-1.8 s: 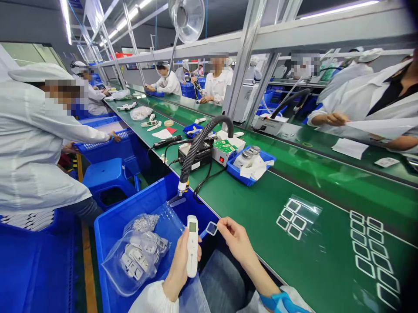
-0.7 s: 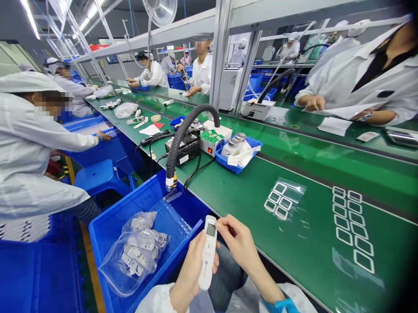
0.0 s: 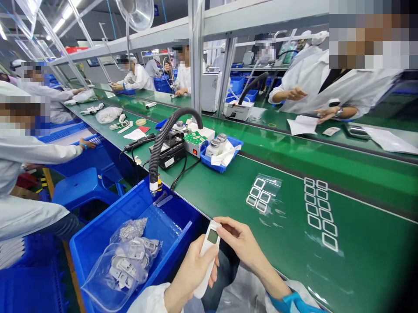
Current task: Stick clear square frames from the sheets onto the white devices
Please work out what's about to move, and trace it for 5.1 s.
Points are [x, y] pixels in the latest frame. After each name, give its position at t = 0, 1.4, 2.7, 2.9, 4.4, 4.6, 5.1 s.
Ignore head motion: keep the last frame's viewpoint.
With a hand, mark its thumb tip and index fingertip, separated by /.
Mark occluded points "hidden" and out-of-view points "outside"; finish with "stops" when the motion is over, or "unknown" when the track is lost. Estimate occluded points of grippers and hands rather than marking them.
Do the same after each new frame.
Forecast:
white thermometer: [207, 257] [389, 164] [262, 138] stops
white thermometer: hidden hidden outside outside [174, 228] [149, 226] [161, 219]
clear square frame: [259, 183] [266, 181] [270, 185] [286, 190] hidden [158, 208] [162, 203]
clear plastic backing sheet: [263, 193] [271, 192] [275, 196] [273, 199] [269, 192] stops
left hand: [221, 241]/[217, 252] [273, 173]/[267, 177] [279, 177]/[271, 179] [281, 179]/[272, 182] [173, 218]/[173, 217] [142, 215]/[152, 218] [146, 205]/[161, 212]
right hand: [216, 226]/[211, 223] [369, 172]/[374, 174] [279, 183]/[276, 186] [296, 192]/[293, 196] unknown

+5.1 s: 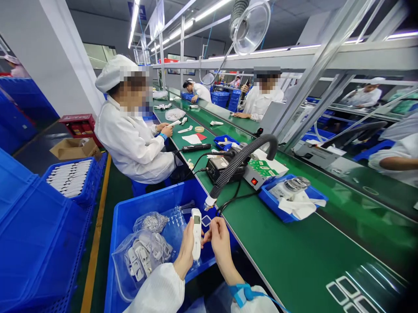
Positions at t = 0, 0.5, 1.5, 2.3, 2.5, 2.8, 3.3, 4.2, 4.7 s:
white thermometer: [196, 235] [191, 236] outside outside outside outside outside hidden hidden
clear square frame: [206, 221] [198, 218] [257, 282] [268, 294] [279, 304] outside hidden hidden hidden
clear square frame: [348, 286] [348, 286] [348, 286] [348, 286] [348, 286] [348, 286] [348, 286] [348, 286] [361, 295]
clear plastic backing sheet: [362, 287] [362, 287] [362, 287] [362, 287] [362, 287] [362, 287] [362, 287] [381, 291] [384, 290]
left hand: [193, 216]/[200, 229] [187, 217]/[193, 226] [251, 278]/[254, 298] [264, 286]/outside outside outside [382, 284]/[364, 273] [399, 275]/[368, 270] [392, 275]/[368, 270]
right hand: [210, 218]/[211, 224] [204, 216]/[203, 221] [270, 279]/[268, 291] [283, 292]/[274, 283] [289, 294]/[278, 288] outside outside outside [410, 307]/[395, 306]

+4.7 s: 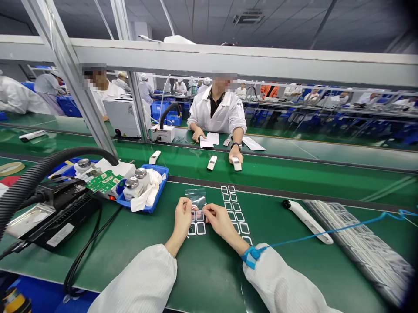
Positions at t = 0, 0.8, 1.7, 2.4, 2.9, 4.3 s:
white thermometer: [309, 221] [310, 220] outside outside outside outside
clear square frame: [200, 216] [331, 203] hidden outside outside outside
left hand: [193, 199]/[191, 203] [188, 200]/[180, 192] outside/[120, 298] unknown
right hand: [204, 209]/[202, 213] [315, 226]/[327, 209] outside outside outside outside

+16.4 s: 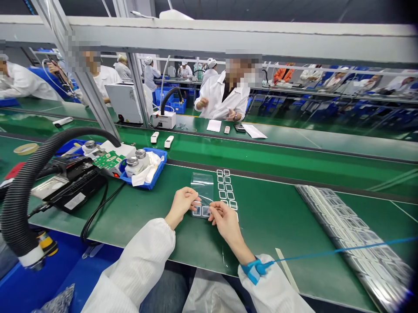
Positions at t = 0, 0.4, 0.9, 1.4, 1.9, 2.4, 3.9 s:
clear square frame: [206, 211] [236, 211] [239, 230] stops
clear square frame: [197, 210] [199, 209] [198, 211] [207, 213] [205, 209] [208, 215] [217, 225]
clear plastic backing sheet: [202, 195] [203, 195] [201, 196] [209, 197] [200, 192] [209, 198] outside
left hand: [197, 194]/[196, 195] [197, 192]/[196, 195] [198, 193]/[194, 196] [203, 196]/[202, 199] [197, 192]/[197, 196] [203, 198]/[203, 200] outside
right hand: [210, 206]/[209, 208] [235, 209]/[235, 214] [243, 223]/[245, 230] [220, 213]/[216, 211] [211, 209]/[208, 208] [214, 208]/[214, 215] outside

